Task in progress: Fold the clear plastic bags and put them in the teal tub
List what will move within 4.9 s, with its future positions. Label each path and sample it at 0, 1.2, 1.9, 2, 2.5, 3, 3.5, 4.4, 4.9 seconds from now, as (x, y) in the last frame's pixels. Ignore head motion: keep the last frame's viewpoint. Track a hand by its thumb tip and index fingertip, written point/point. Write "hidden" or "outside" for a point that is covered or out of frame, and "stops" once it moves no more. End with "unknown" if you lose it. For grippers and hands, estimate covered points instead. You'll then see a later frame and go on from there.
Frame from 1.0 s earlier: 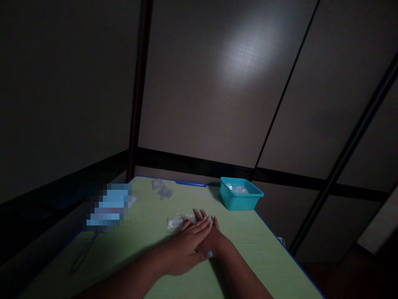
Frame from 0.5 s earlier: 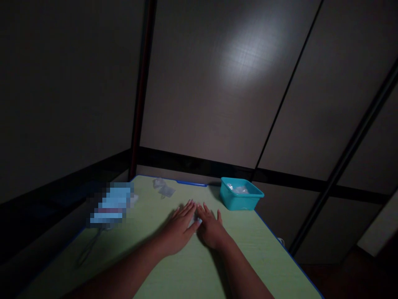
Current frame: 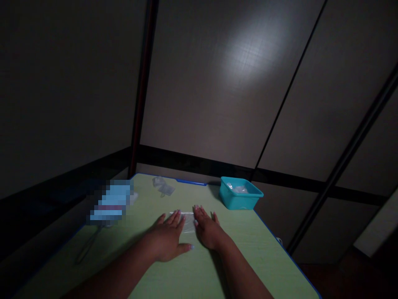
clear plastic bag: (188, 223) (192, 222) (193, 223) (192, 222) (193, 216) (196, 212) (196, 217) (197, 228) (197, 229)
left hand: (193, 247)/(185, 218) (188, 227)/(194, 215) (191, 232)/(193, 206) (194, 235)/(194, 206) (191, 223)/(197, 211) (191, 217)/(195, 209) (192, 211)/(194, 215) (189, 230)/(198, 219) (190, 228)/(198, 217)
right hand: (197, 224)/(194, 207) (214, 203)/(211, 198) (209, 208)/(204, 204) (206, 209)/(202, 206) (206, 213)/(199, 208) (202, 211)/(201, 212) (209, 202)/(210, 208) (208, 212)/(207, 209) (207, 219)/(203, 210)

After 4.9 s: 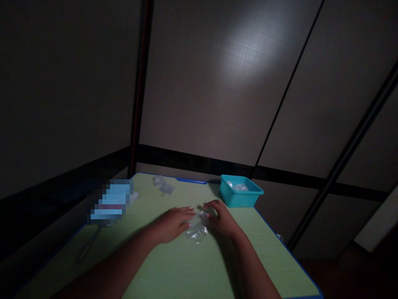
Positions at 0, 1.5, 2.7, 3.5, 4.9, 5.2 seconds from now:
left hand: (190, 227)/(198, 216) (193, 227)/(193, 225) (195, 220)/(196, 227) (195, 224)/(194, 225) (194, 220)/(195, 224) (194, 220)/(195, 222)
right hand: (207, 218)/(204, 209) (201, 216)/(200, 214) (209, 227)/(206, 219) (209, 229)/(207, 221) (206, 228)/(205, 219) (203, 227)/(203, 218)

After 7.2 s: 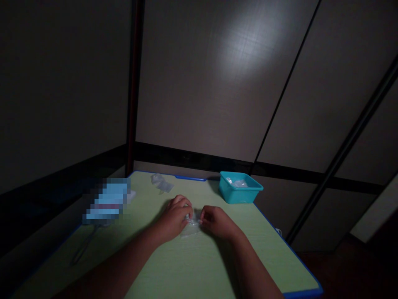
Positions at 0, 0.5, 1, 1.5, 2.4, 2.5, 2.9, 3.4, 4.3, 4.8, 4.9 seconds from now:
left hand: (186, 220)/(193, 219) (183, 219)/(192, 220) (192, 229)/(190, 223) (192, 227)/(191, 220) (187, 216)/(185, 216) (191, 215)/(191, 210) (204, 242)/(209, 211) (198, 240)/(197, 213) (198, 239)/(204, 215) (198, 246)/(204, 220) (198, 248)/(205, 222)
right hand: (203, 222)/(202, 221) (201, 227)/(202, 224) (202, 223)/(201, 224) (205, 216)/(205, 215) (190, 225)/(193, 203) (189, 227)/(193, 203) (207, 207)/(206, 194) unknown

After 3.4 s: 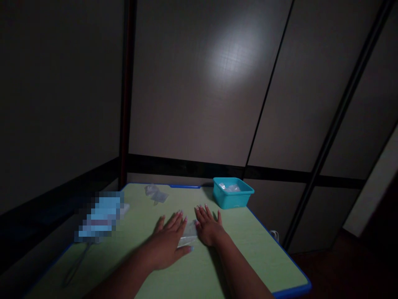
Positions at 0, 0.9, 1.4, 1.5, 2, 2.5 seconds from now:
left hand: (192, 248)/(191, 221) (193, 247)/(198, 223) (193, 254)/(198, 227) (193, 256)/(199, 229) (186, 256)/(195, 235) (186, 259)/(196, 235)

